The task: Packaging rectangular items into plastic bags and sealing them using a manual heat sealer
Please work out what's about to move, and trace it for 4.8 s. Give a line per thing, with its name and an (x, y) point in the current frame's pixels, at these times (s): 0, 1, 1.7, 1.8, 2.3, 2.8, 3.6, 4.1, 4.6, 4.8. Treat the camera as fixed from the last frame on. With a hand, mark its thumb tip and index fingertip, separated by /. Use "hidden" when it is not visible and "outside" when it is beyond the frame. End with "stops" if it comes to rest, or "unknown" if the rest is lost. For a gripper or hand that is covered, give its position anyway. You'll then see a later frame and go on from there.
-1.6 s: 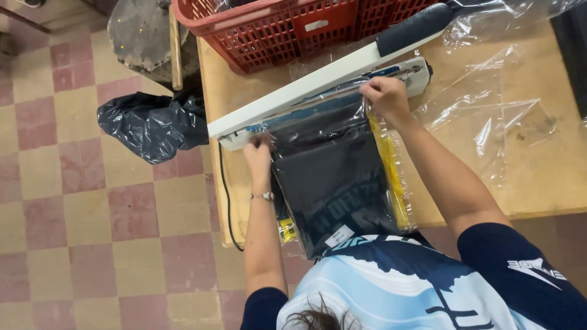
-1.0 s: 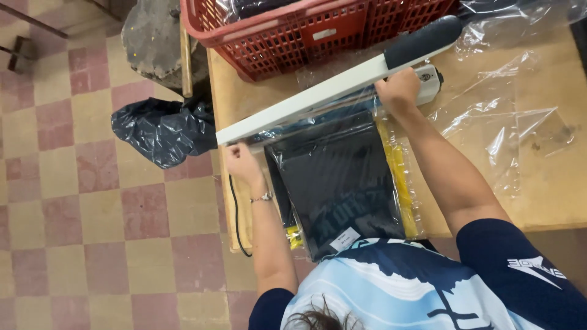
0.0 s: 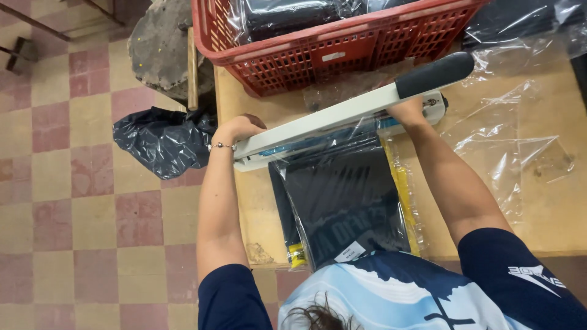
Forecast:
black packet in clear bag with white label: (345, 204) (338, 202) (335, 197) stops
white heat sealer arm with black handle: (349, 111) (349, 111) (339, 120) (337, 123) (336, 122) (335, 122) (333, 121) stops
left hand: (271, 135)/(267, 129) (254, 124)/(263, 126) (252, 125)/(257, 123) (254, 124)/(258, 123) (251, 136)/(244, 142) (314, 196)/(291, 188) (306, 196)/(296, 183) stops
right hand: (383, 93)/(383, 98) (421, 32)/(410, 45) (352, 108)/(374, 101) (351, 109)/(373, 103) (351, 112)/(371, 105) (352, 112)/(371, 105) (347, 111)/(369, 105) stops

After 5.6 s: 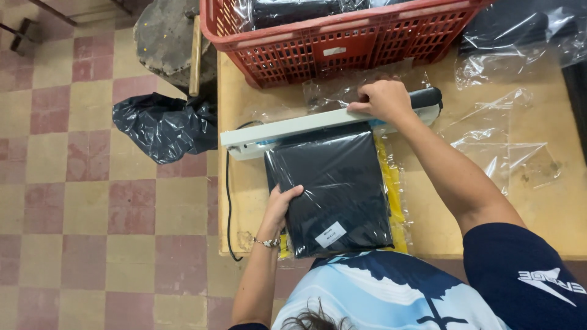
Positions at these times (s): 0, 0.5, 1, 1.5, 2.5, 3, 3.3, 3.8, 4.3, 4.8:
black packet in clear bag with white label: (330, 191) (329, 189) (304, 199) outside outside stops
black packet in clear bag with white label: (509, 27) (509, 27) (509, 27) (509, 27) outside (520, 49) (507, 120) (472, 304) (335, 250) (318, 222)
white heat sealer arm with black handle: (331, 118) (330, 117) (334, 116) (353, 100) stops
clear plastic offcut strip: hidden hidden hidden hidden hidden hidden hidden hidden (371, 121) (449, 166)
left hand: (304, 188)/(295, 183) (303, 187)/(296, 182) (285, 224)/(269, 206) outside outside (204, 47)/(213, 50) (410, 233)/(414, 181) (390, 278)/(397, 238) (278, 268)/(293, 255) (289, 272)/(275, 257)
right hand: (348, 108)/(364, 102) (346, 107)/(363, 101) (350, 107)/(367, 102) (395, 149)/(404, 148) outside unknown

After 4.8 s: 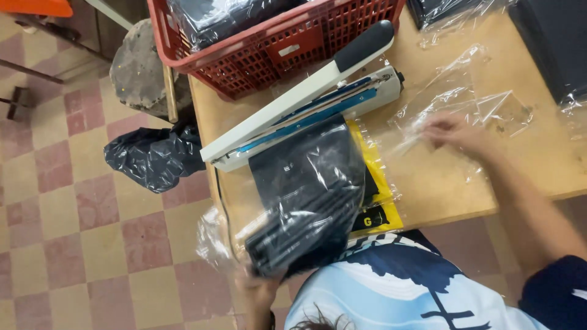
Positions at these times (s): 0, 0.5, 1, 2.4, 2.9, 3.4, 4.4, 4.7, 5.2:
black packet in clear bag with white label: (303, 215) (330, 192) (325, 196) (321, 194) (325, 193) (326, 187) (318, 189) (319, 188) (323, 191)
clear plastic offcut strip: (413, 136) (413, 109) hidden hidden hidden hidden hidden hidden hidden
left hand: (282, 268)/(266, 256) (301, 194)/(293, 188) (253, 153)/(253, 148) (224, 155)/(229, 160) (248, 148)/(248, 151) (228, 117)/(220, 118) (233, 132)/(237, 130) (228, 131)/(233, 134) (233, 134)/(237, 133)
right hand: (424, 135)/(420, 134) (415, 111)/(416, 97) (335, 109)/(335, 108) (337, 102)/(336, 102) (342, 95)/(343, 94) (352, 86)/(359, 97) (348, 55)/(344, 63) (362, 34)/(356, 39) (312, 96)/(334, 84)

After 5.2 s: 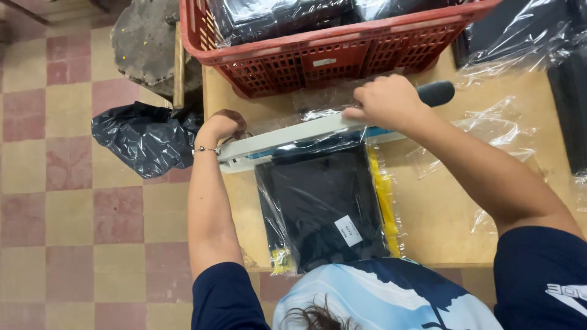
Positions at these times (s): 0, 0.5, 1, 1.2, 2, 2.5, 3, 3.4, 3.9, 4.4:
white heat sealer arm with black handle: (332, 124) (328, 129) (326, 128) (327, 127) (324, 129) (323, 128) (321, 128) (318, 128) stops
left hand: (243, 129)/(246, 129) (243, 127)/(246, 127) (282, 202)/(269, 202) (296, 208)/(275, 200) (305, 206)/(292, 189) (302, 205)/(290, 190) (302, 202)/(289, 191) (304, 203)/(290, 190) (303, 201)/(292, 190) (307, 199)/(295, 189)

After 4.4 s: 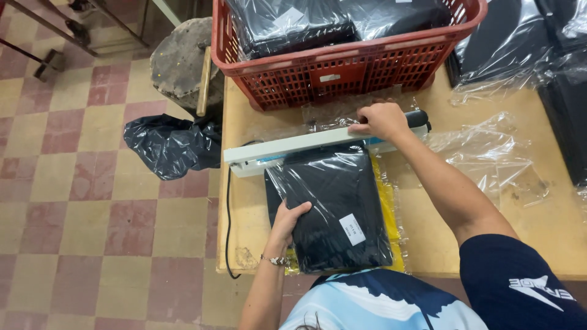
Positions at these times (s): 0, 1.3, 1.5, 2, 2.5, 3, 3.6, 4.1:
black packet in clear bag with white label: (335, 209) (285, 190) (233, 45) outside outside stops
black packet in clear bag with white label: (567, 124) (567, 124) (567, 124) (567, 124) (567, 124) (567, 124) (567, 124) (545, 122)
white heat sealer arm with black handle: (327, 137) (325, 137) (329, 123) stops
clear plastic offcut strip: hidden hidden hidden hidden (335, 148) (452, 182) hidden hidden
left hand: (314, 205)/(304, 197) (262, 232)/(245, 225) (192, 107)/(137, 78) outside outside (376, 239)/(382, 220) (431, 216)/(442, 195) (456, 196)/(453, 171)
right hand: (349, 130)/(363, 122) (351, 126)/(364, 121) (354, 145)/(371, 145) (384, 154)/(393, 130) (341, 157)/(344, 161) (444, 195)/(449, 206) outside outside

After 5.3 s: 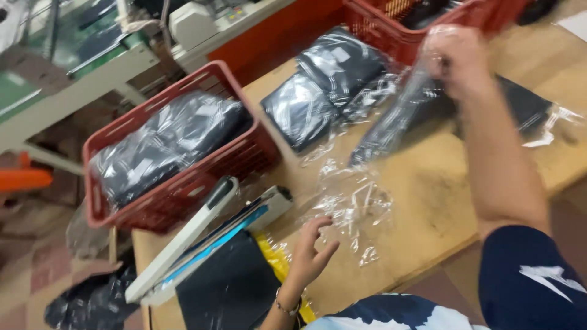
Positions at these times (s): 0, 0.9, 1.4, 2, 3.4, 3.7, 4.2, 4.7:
black packet in clear bag with white label: (408, 115) (266, 320) (257, 309) (259, 306) (262, 302) stops
left hand: (336, 241)/(332, 223) outside (216, 310)/(203, 305) (173, 277)/(172, 280) (175, 263)/(172, 262) (160, 265)/(166, 260) (160, 259)/(168, 253) (156, 265)/(163, 259)
right hand: (431, 47)/(436, 60) (146, 317)/(172, 311) (242, 252)/(244, 241) (236, 224)/(237, 224) (243, 205)/(245, 199) (246, 205)/(246, 200) (238, 194)/(238, 194) (197, 217)/(212, 206)

